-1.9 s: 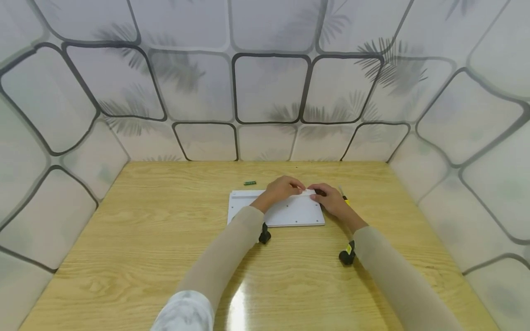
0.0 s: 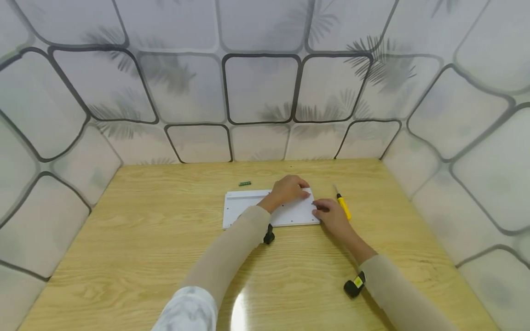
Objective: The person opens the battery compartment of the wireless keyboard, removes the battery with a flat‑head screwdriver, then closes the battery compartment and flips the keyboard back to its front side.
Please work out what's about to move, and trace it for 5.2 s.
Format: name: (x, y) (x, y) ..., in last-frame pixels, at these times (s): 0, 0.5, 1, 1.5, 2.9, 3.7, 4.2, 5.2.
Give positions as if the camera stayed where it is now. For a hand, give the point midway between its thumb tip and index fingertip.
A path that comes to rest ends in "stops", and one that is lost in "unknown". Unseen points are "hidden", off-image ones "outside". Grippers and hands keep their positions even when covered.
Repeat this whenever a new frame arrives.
white wireless keyboard: (271, 208) (273, 205) (279, 195) (289, 191) (296, 186) (286, 187) (275, 192) (257, 201)
left hand: (309, 189) (311, 181) (308, 163) (305, 148) (292, 138) (279, 138) (262, 142) (222, 164)
right hand: (312, 206) (316, 198) (321, 181) (324, 167) (307, 157) (293, 165) (276, 185) (286, 217)

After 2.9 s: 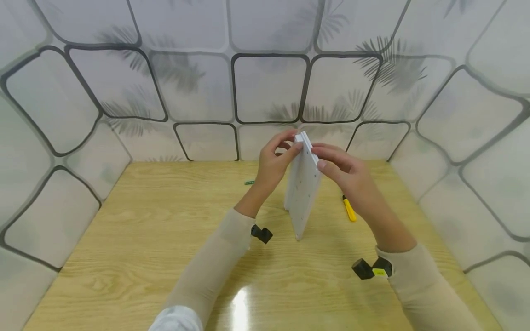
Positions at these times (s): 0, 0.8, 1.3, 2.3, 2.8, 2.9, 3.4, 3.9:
white wireless keyboard: (302, 186) (292, 186) (281, 191) (263, 200) (261, 209) (262, 210) (260, 213) (255, 210)
left hand: (299, 138) (286, 137) (269, 142) (229, 163) (217, 182) (217, 186) (214, 195) (211, 197)
right hand: (314, 157) (300, 165) (283, 185) (292, 217) (301, 214) (302, 213) (301, 209) (294, 205)

